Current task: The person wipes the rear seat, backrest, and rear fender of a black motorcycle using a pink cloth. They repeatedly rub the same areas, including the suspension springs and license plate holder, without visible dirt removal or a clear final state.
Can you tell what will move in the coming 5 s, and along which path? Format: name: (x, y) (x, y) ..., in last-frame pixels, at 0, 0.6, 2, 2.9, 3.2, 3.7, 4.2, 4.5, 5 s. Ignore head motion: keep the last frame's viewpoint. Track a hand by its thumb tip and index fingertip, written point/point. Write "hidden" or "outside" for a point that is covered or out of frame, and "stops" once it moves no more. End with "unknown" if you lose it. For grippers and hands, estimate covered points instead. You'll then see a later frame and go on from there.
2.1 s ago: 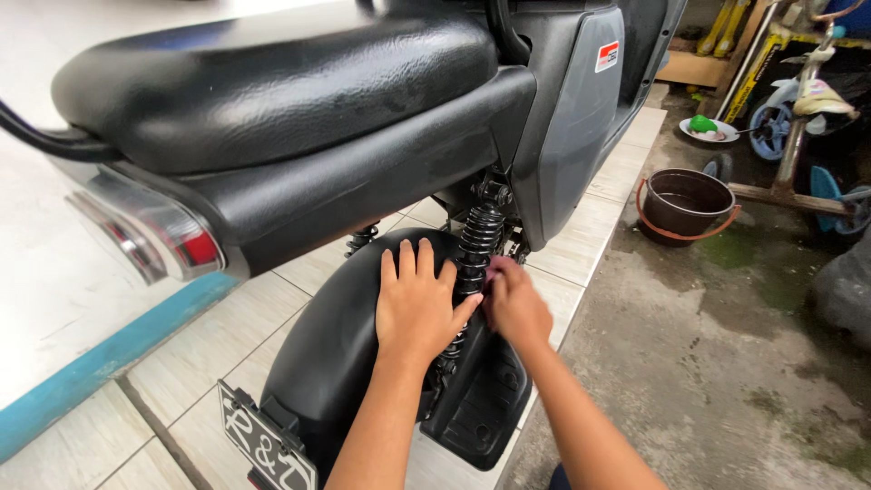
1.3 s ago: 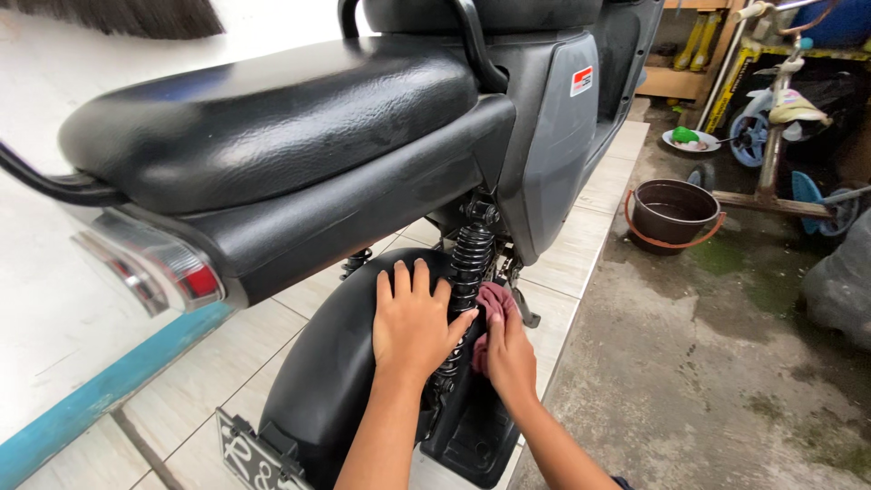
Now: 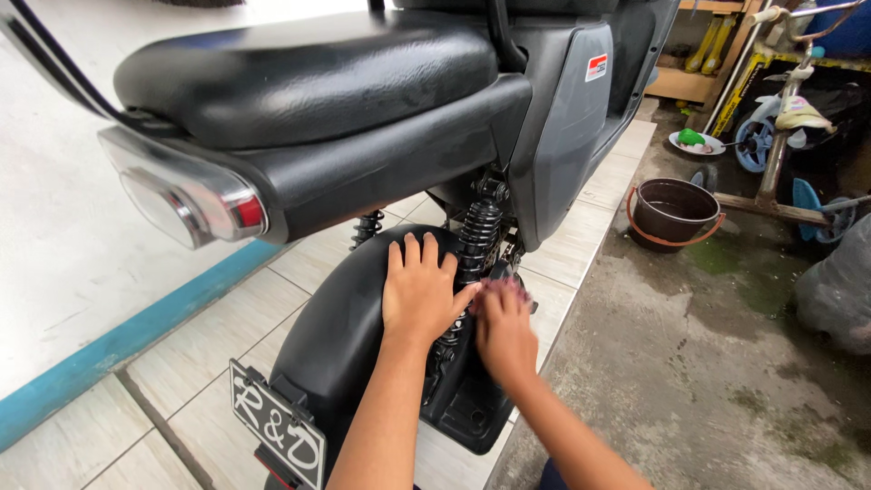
pink cloth: (498, 293) (462, 383) (483, 368) (461, 371) (453, 382) (440, 388) (527, 324) (507, 263) (491, 341)
left hand: (476, 284)/(444, 254) (466, 266)/(441, 269) (471, 288)/(443, 266) (470, 288)/(441, 263) (470, 287)/(441, 263) (465, 267)/(442, 266) stops
right hand: (480, 310)/(482, 291) (466, 377)/(463, 351) (468, 330)/(457, 339) (453, 344)/(467, 331) (445, 352)/(454, 329) (435, 353)/(435, 331) (527, 302)/(528, 299) (492, 277)/(492, 259) (483, 353)/(497, 314)

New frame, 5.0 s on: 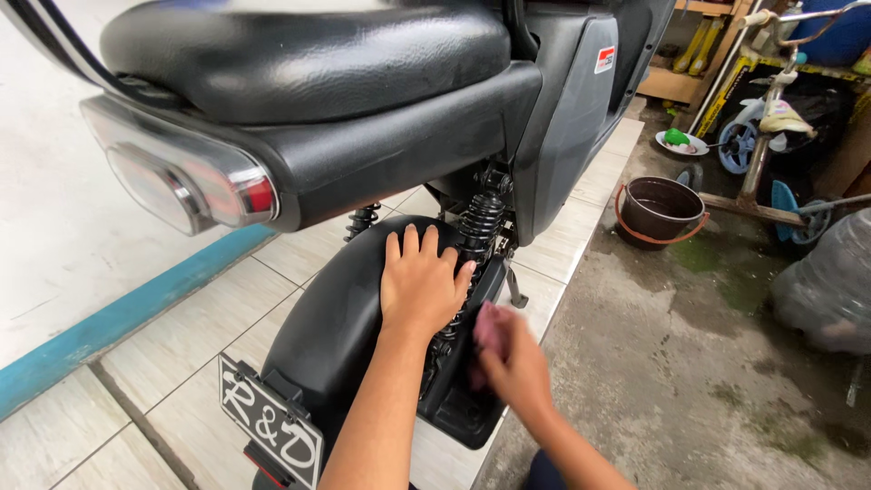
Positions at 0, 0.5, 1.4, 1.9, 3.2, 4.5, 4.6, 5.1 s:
pink cloth: (491, 335) (493, 270) (494, 283) (501, 280) (462, 392) (502, 318) (499, 314) (460, 379)
right hand: (483, 347)/(497, 308) (486, 274)/(490, 256) (485, 292)/(488, 268) (512, 256)/(495, 256) (455, 434)/(451, 410) (512, 349)/(495, 323) (501, 347)/(494, 330) (454, 418)/(450, 391)

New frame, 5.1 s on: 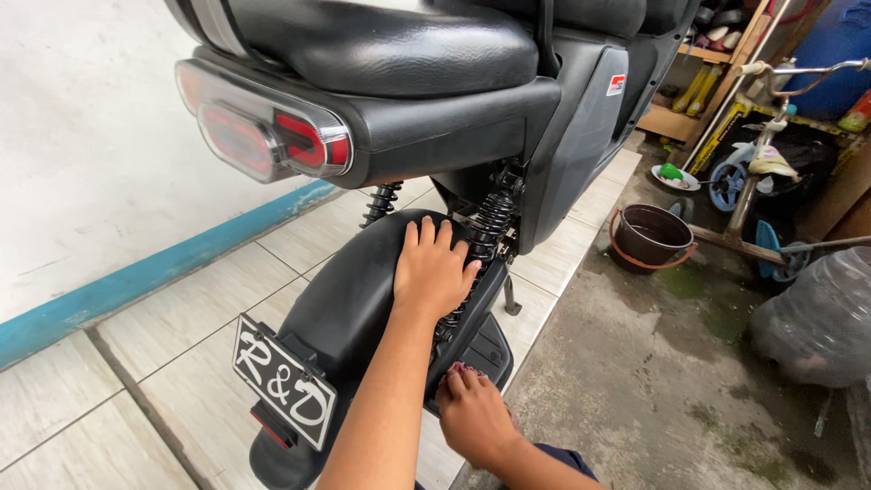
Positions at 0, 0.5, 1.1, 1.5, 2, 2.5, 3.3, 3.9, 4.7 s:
pink cloth: (459, 372) (468, 370) (457, 377) (493, 325) (464, 327) (493, 289) (489, 281) (474, 362) (472, 366)
left hand: (476, 262)/(456, 245) (475, 264)/(455, 245) (476, 265)/(456, 245) (463, 329)/(454, 285) (452, 294)/(442, 284) (455, 302)/(442, 275) (457, 300)/(448, 276) stops
right hand: (450, 407)/(448, 382) (450, 400)/(449, 381) (445, 423)/(425, 392) (501, 317)/(495, 297) (455, 349)/(468, 306) (480, 280)/(488, 255) (486, 275)/(500, 258) (471, 356)/(482, 324) (473, 382)/(471, 357)

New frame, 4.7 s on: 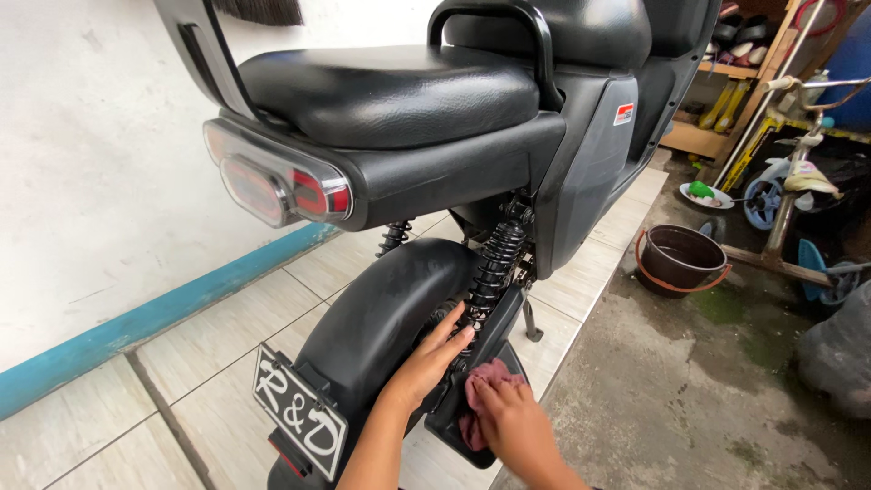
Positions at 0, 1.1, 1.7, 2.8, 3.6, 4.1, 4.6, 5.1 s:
pink cloth: (483, 395) (503, 318) (587, 115) (564, 210) (481, 149) (484, 148) (426, 113) (306, 79)
left hand: (468, 331)/(463, 305) (471, 326)/(463, 308) (469, 253)/(455, 249) (471, 255)/(449, 259) (461, 254)/(452, 229) (475, 282)/(472, 278) (291, 153)/(318, 123) (246, 198)/(262, 154)
right hand: (484, 411)/(482, 385) (500, 333)/(504, 300) (564, 124)/(581, 87) (571, 202)/(593, 177) (452, 161)/(485, 106) (463, 158)/(494, 100) (409, 129)/(409, 66) (276, 99)/(255, 62)

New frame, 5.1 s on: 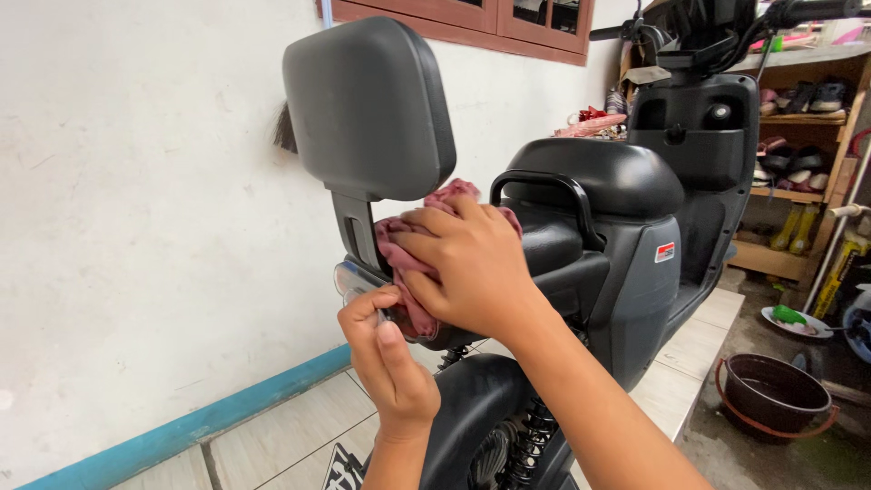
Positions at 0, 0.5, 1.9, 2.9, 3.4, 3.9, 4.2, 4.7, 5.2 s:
pink cloth: (422, 256) (482, 287) (413, 270) (531, 240) (465, 211) (537, 232) (585, 283) (560, 204) (519, 196)
left hand: (384, 327)/(390, 297) (388, 329)/(377, 284) (392, 329)/(386, 287) (461, 233)/(464, 234) (470, 247)/(462, 227) (478, 243)/(462, 231) (546, 236)/(525, 228) (539, 241)/(505, 216) (549, 244)/(509, 214)
right hand: (405, 268)/(394, 247) (471, 331)/(468, 286) (413, 283)/(395, 256) (518, 227)/(514, 211) (451, 211)/(464, 209) (532, 221)/(543, 219) (584, 271)/(594, 259) (548, 192)/(553, 172) (502, 197)/(501, 185)

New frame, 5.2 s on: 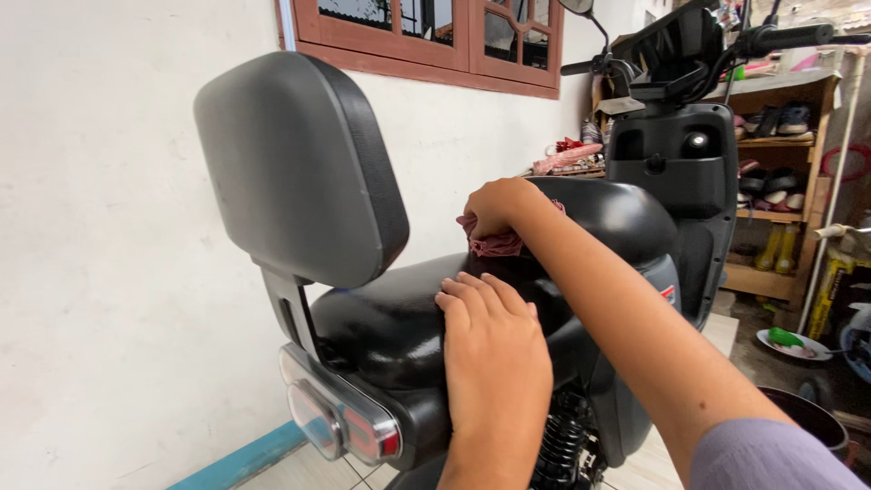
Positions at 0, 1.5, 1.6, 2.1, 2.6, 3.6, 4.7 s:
pink cloth: (495, 237) (620, 257) (625, 264) (627, 285) (624, 282) (622, 292) (626, 343)
left hand: (528, 308)/(478, 272) (524, 307)/(476, 274) (523, 308)/(475, 276) (544, 299)/(497, 279) (553, 272)/(544, 222) (575, 269)/(566, 214) (580, 276)/(562, 240)
right hand: (476, 239)/(476, 225) (594, 285)/(592, 239) (591, 291)/(594, 251) (599, 298)/(609, 261) (608, 280)/(608, 255) (593, 308)/(608, 273) (595, 365)/(613, 327)

